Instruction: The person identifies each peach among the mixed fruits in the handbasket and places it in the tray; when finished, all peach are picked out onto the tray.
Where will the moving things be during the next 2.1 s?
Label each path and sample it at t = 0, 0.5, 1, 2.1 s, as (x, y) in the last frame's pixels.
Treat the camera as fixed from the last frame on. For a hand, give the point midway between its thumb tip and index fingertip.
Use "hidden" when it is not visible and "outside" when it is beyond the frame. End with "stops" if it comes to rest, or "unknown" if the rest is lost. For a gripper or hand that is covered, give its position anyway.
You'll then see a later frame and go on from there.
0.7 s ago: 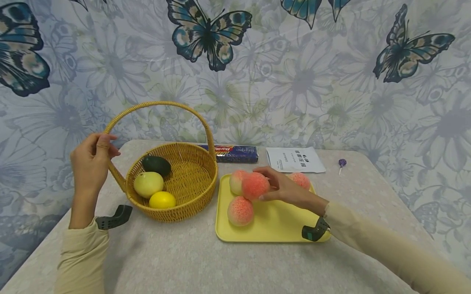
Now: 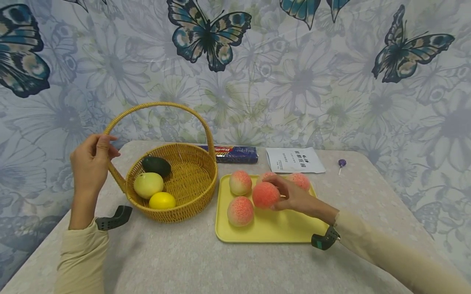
red-pink peach: (266, 195) (269, 202) (272, 208) (273, 211)
right hand: (259, 194) (263, 200) (267, 206) (267, 207)

